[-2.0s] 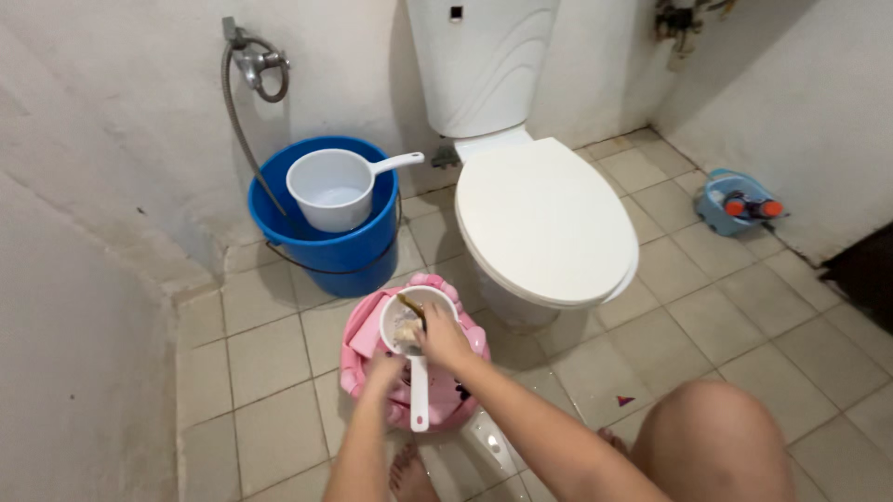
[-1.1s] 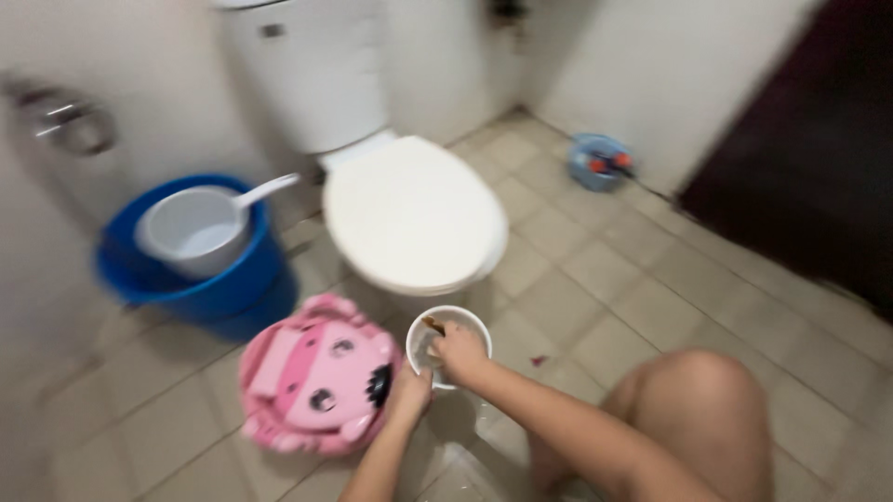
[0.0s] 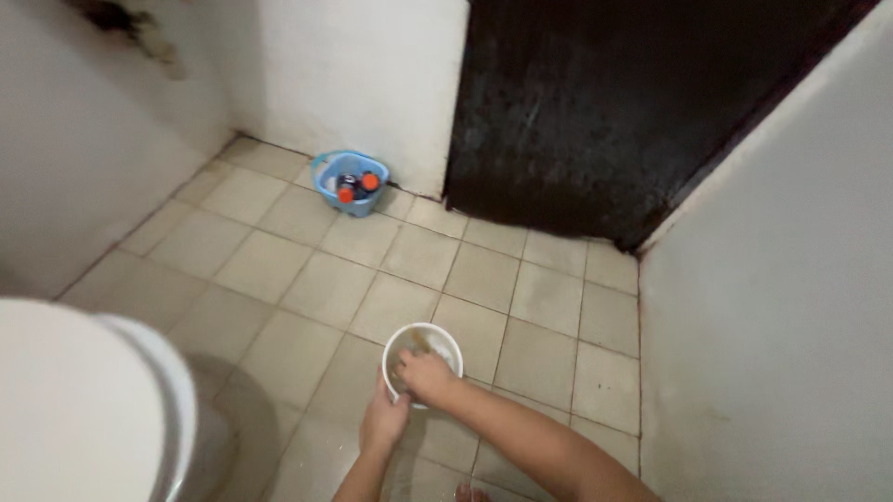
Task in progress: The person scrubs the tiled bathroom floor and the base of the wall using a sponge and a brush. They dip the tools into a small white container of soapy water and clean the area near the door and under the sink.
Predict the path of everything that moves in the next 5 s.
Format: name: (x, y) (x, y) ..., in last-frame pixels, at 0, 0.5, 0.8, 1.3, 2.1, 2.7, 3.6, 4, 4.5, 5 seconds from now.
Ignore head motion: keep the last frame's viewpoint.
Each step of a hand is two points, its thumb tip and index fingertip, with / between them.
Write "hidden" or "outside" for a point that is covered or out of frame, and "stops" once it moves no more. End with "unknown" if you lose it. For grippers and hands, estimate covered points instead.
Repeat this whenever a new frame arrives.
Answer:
small white plastic dipper with soapy water: (423, 363) (408, 314) (418, 301) (437, 287) (444, 257) (457, 234) stops
cream hand scrub brush: (402, 371) (531, 327) (463, 367) (485, 353) (563, 315) (565, 327) (548, 312) (633, 359) (560, 302) (569, 285)
brush with yellow-brown handle and dark bristles: (420, 343) (411, 314) (416, 306) (430, 292) (430, 262) (437, 241) stops
left hand: (408, 391)/(379, 361) (408, 356)/(379, 335) (413, 344)/(393, 327) (418, 336)/(395, 315) (411, 290)/(399, 264) (499, 376)/(492, 315) (491, 358)/(489, 317) (505, 372)/(497, 319) (522, 356)/(507, 306) (535, 341)/(515, 289)
right hand: (410, 396)/(403, 378) (527, 336)/(543, 317) (480, 360)/(488, 359) (494, 361)/(497, 347) (556, 331)/(572, 309) (565, 349)/(572, 324) (544, 327)/(563, 306) (640, 371)/(651, 353) (567, 321)/(582, 300) (569, 302)/(583, 283)

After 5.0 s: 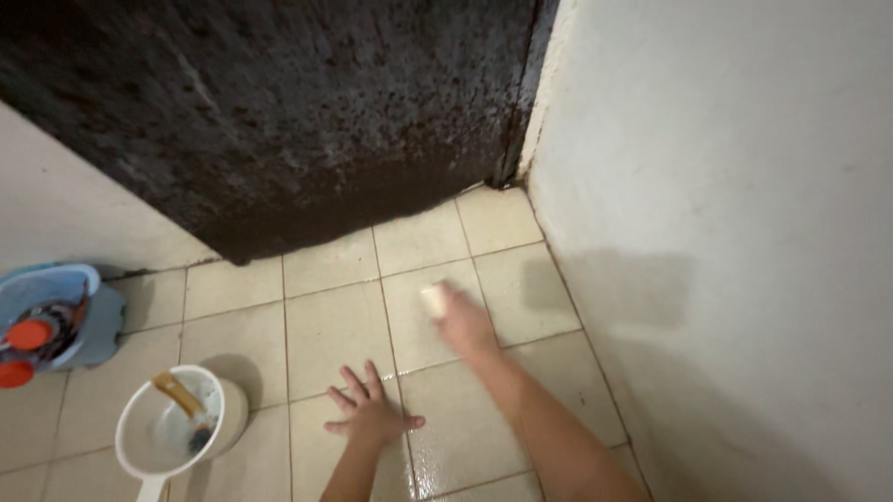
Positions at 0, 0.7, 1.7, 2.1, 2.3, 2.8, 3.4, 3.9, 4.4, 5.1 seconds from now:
cream hand scrub brush: (435, 300) (411, 294) (515, 282) (515, 266) (509, 230) (438, 262) (424, 259) (430, 257) (449, 215) (392, 297)
dark brown door: (300, 109) (300, 109) (300, 109) (300, 109) (300, 109) (300, 109) (290, 80) (287, 60) (295, 72) (291, 83)
left hand: (426, 425)/(366, 363) (426, 430)/(361, 361) (430, 417)/(364, 355) (419, 407)/(359, 346) (413, 390)/(352, 333) (415, 401)/(349, 343) (263, 180)/(186, 172) (270, 163)/(180, 146) (261, 189)/(190, 152) (388, 399)/(312, 360)
right hand: (447, 322)/(451, 286) (427, 309)/(428, 272) (500, 301)/(521, 273) (510, 283)/(530, 256) (506, 246)/(525, 218) (445, 275)/(447, 241) (428, 279)/(432, 241) (431, 277)/(439, 239) (446, 234)/(459, 205) (404, 301)/(402, 269)

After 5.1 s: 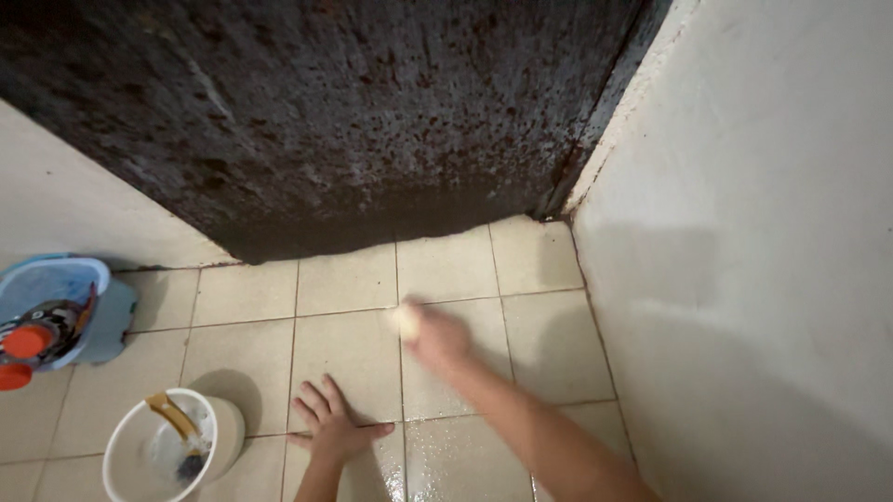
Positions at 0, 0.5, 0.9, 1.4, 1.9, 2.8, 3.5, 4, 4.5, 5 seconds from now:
cream hand scrub brush: (407, 322) (475, 280) (546, 265) (555, 274) (382, 299) (372, 291) (372, 279) (385, 303) (399, 329) (462, 341)
dark brown door: (335, 114) (335, 114) (335, 114) (335, 114) (335, 114) (335, 114) (337, 106) (300, 125) (313, 151) (313, 151)
left hand: (391, 427)/(319, 375) (394, 429)/(316, 374) (391, 425)/(316, 369) (392, 424)/(315, 366) (395, 424)/(314, 369) (300, 284)/(283, 273) (295, 259)/(291, 247) (285, 286)/(282, 282) (278, 338)/(260, 313) (325, 385)/(302, 341)
right hand: (420, 328)/(422, 293) (473, 301)/(485, 265) (533, 274)/(559, 248) (545, 292)/(576, 265) (387, 320)/(397, 282) (372, 312)/(381, 272) (375, 300)/(382, 261) (319, 400)/(319, 364) (380, 350)/(400, 312) (440, 365)/(465, 331)

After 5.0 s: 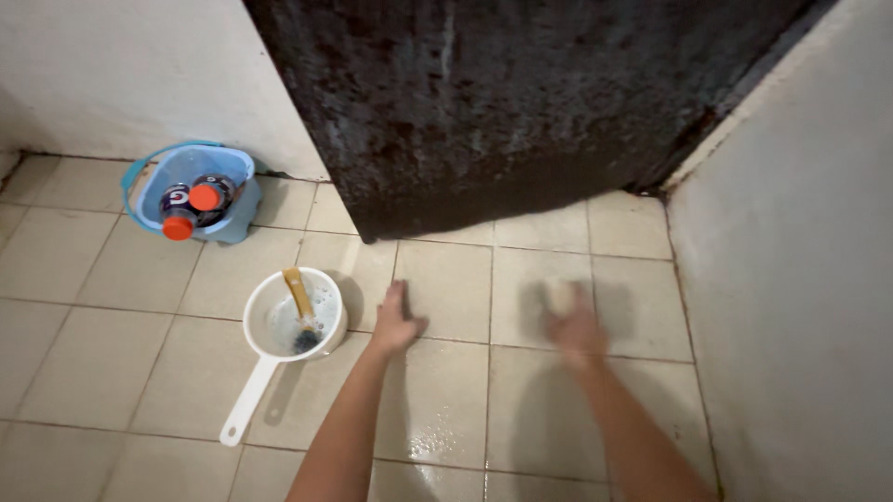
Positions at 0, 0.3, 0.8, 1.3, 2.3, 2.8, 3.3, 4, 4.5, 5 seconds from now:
cream hand scrub brush: (561, 298) (503, 346) (620, 314) (615, 338) (486, 273) (529, 236) (434, 299) (415, 274) (464, 240) (433, 262)
dark brown door: (509, 100) (509, 100) (509, 100) (509, 100) (509, 100) (509, 100) (509, 100) (509, 100) (509, 100) (517, 11)
left hand: (423, 321)/(403, 279) (444, 360)/(420, 298) (467, 375)/(438, 301) (473, 378)/(443, 304) (451, 407)/(409, 333) (452, 409)/(401, 338) (439, 403)/(405, 327) (430, 379)/(412, 326) (434, 379)/(408, 332) (418, 187)/(337, 151)
right hand: (538, 316)/(563, 291) (501, 360)/(524, 322) (598, 328)/(629, 308) (597, 348)/(628, 323) (480, 289)/(496, 259) (516, 254)/(539, 224) (442, 317)/(453, 277) (416, 290)/(422, 249) (463, 263)/(463, 222) (438, 283)/(440, 241)

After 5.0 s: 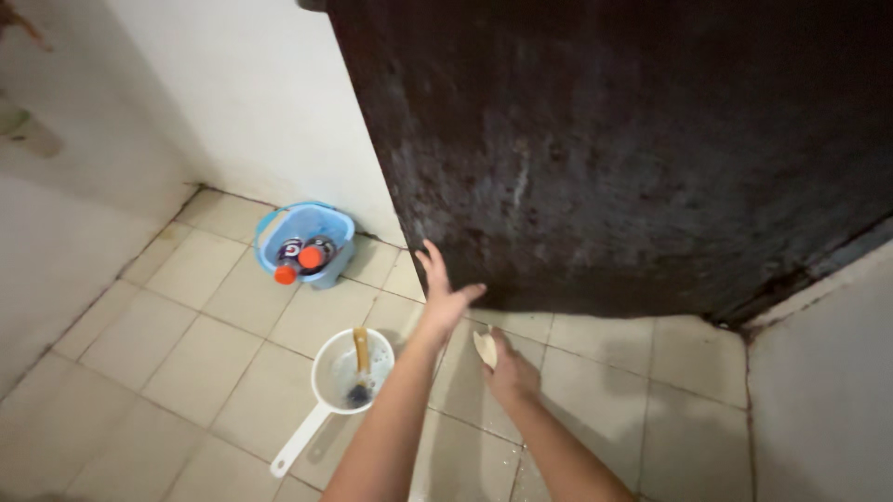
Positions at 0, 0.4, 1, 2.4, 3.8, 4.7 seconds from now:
cream hand scrub brush: (486, 347) (499, 348) (481, 311) (459, 319) (377, 291) (436, 262)
dark brown door: (607, 153) (629, 177) (623, 158) (609, 181) stops
left hand: (482, 287)/(423, 241) (483, 268)/(436, 222) (490, 268)/(459, 208) (427, 437)/(378, 372) (408, 413)/(351, 359) (409, 412)/(357, 357)
right hand: (485, 368)/(497, 329) (494, 366)/(515, 333) (479, 331)/(494, 297) (454, 341)/(452, 305) (382, 309)/(383, 274) (446, 282)/(432, 255)

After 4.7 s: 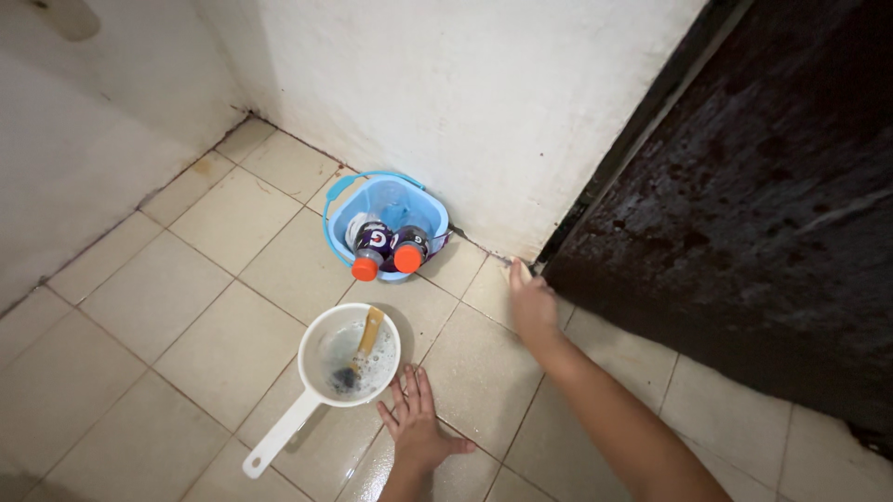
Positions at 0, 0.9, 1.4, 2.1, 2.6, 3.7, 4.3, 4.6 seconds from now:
small white plastic dipper with soapy water: (349, 354) (349, 354) (349, 354) (349, 354) (349, 354) (349, 354) (388, 415) (406, 443)
cream hand scrub brush: (519, 271) (519, 265) (519, 269) (489, 305) (425, 392) (394, 496) (402, 445) (395, 453)
brush with yellow-brown handle and dark bristles: (364, 344) (364, 344) (364, 344) (364, 344) (364, 344) (364, 344) (390, 432) (413, 405)
left hand: (475, 454)/(416, 369) (473, 452)/(415, 367) (474, 453)/(415, 366) (470, 455)/(415, 369) (454, 483)/(396, 398) (328, 438)/(313, 399) (317, 497)/(321, 461) outside/(333, 491)
right hand: (526, 297)/(517, 261) (533, 282)/(509, 252) (532, 284)/(509, 252) (491, 321)/(509, 282) (436, 407)/(444, 364) outside/(408, 459) (412, 447)/(403, 428) (412, 454)/(408, 434)

